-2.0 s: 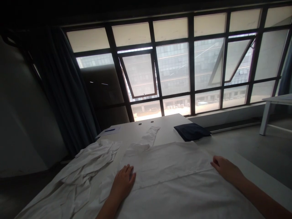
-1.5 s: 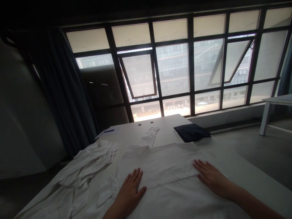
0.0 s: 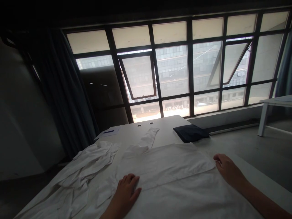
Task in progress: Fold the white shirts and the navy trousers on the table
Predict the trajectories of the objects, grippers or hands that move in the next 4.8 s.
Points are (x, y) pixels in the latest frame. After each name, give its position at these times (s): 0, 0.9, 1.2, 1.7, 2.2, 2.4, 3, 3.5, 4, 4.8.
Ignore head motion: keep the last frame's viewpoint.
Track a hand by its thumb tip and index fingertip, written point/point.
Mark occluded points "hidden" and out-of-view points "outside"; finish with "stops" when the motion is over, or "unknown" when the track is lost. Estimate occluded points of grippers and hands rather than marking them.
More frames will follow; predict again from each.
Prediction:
white long-sleeved shirt: (170, 181) (167, 180) (166, 182) (165, 181) (161, 170) (160, 170) (158, 170) (158, 171) (160, 173) (159, 175)
left hand: (139, 188)/(140, 178) (165, 210)/(162, 178) (150, 204)/(150, 179) (128, 206)/(128, 184) (129, 180)/(128, 167) (127, 177)/(128, 166) (148, 191)/(148, 173) (120, 200)/(120, 182) (121, 200)/(121, 182) (120, 207)/(121, 187)
right hand: (215, 162)/(212, 162) (169, 190)/(163, 172) (176, 188)/(172, 169) (203, 176)/(200, 162) (187, 159)/(187, 150) (186, 156)/(186, 148) (149, 188)/(148, 172) (197, 173)/(196, 160) (137, 211)/(136, 184) (202, 186)/(196, 169)

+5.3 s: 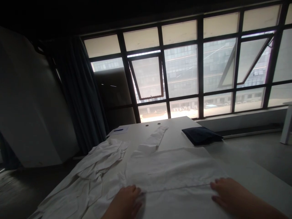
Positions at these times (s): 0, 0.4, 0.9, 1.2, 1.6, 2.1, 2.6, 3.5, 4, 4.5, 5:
white long-sleeved shirt: (174, 186) (174, 181) (174, 186) (175, 189) (173, 186) (173, 188) (171, 189) (167, 185) (161, 174) (162, 171) (161, 171)
left hand: (141, 205)/(142, 194) (165, 171)/(164, 161) (149, 180)/(146, 168) (161, 186)/(161, 171) (161, 180)/(157, 166) (156, 182)/(153, 168) (147, 193)/(144, 176) (143, 194)/(141, 178) (141, 174)/(138, 164) (145, 165)/(145, 160) (136, 196)/(136, 179)
right hand: (213, 199)/(213, 195) (177, 165)/(176, 156) (201, 173)/(199, 162) (187, 176)/(183, 165) (184, 170)/(183, 158) (187, 169)/(185, 158) (197, 178)/(195, 165) (192, 184)/(190, 169) (180, 163)/(179, 155) (179, 158)/(179, 152) (183, 185)/(180, 169)

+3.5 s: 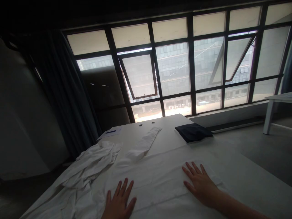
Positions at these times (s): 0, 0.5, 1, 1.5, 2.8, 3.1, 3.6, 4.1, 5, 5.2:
white long-sleeved shirt: (160, 186) (154, 175) (155, 172) (154, 172) (151, 167) stops
left hand: (135, 198)/(133, 182) (133, 177)/(130, 167) (137, 167)/(137, 162) (128, 201)/(127, 183) (132, 192)/(134, 174) (140, 199)/(143, 180) outside outside (134, 179)/(136, 176) (135, 178)/(136, 174)
right hand: (184, 182)/(182, 167) (172, 162)/(171, 154) (172, 156)/(172, 150) (175, 184)/(172, 169) (177, 170)/(176, 158) (170, 185)/(165, 169) unknown

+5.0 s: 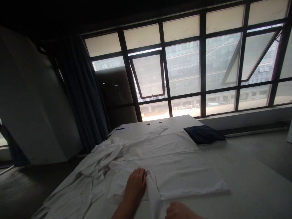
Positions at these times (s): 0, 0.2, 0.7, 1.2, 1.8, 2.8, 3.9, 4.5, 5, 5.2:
white long-sleeved shirt: (161, 164) (161, 164) (161, 165) (161, 164) (161, 163) (161, 163) (164, 176) stops
left hand: (144, 174)/(146, 172) (145, 174)/(146, 171) (139, 180)/(146, 174) (132, 177)/(139, 171) (137, 173)/(136, 172) (153, 193)/(156, 192) (151, 199)/(152, 187) outside/(173, 214) unknown

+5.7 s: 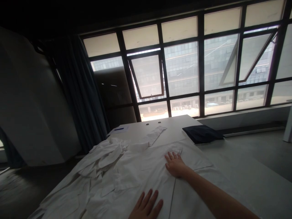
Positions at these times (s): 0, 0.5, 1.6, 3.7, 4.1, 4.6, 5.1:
white long-sleeved shirt: (163, 176) (163, 176) (162, 175) (169, 181) (170, 184) (171, 188) (172, 188)
right hand: (165, 165)/(166, 155) (162, 161)/(166, 151) (164, 156)/(168, 148) (165, 168)/(169, 157) (165, 171)/(166, 160) (176, 170)/(175, 159) (183, 165)/(180, 158)

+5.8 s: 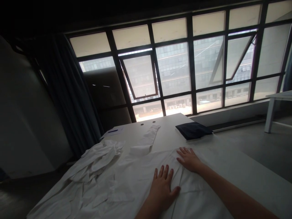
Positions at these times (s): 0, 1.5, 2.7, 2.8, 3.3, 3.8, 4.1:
white long-sleeved shirt: (165, 185) (167, 185) (170, 187) (170, 186) (172, 185) (174, 183) (174, 184)
left hand: (179, 188)/(174, 169) (157, 189)/(156, 170) (151, 183)/(149, 168) (150, 184)/(149, 168) (133, 166)/(128, 160) (141, 154)/(143, 148) (141, 157)/(140, 154)
right hand: (178, 159)/(177, 151) (171, 167)/(171, 157) (168, 180)/(168, 166) (163, 180)/(163, 166) (164, 179)/(163, 166) unknown

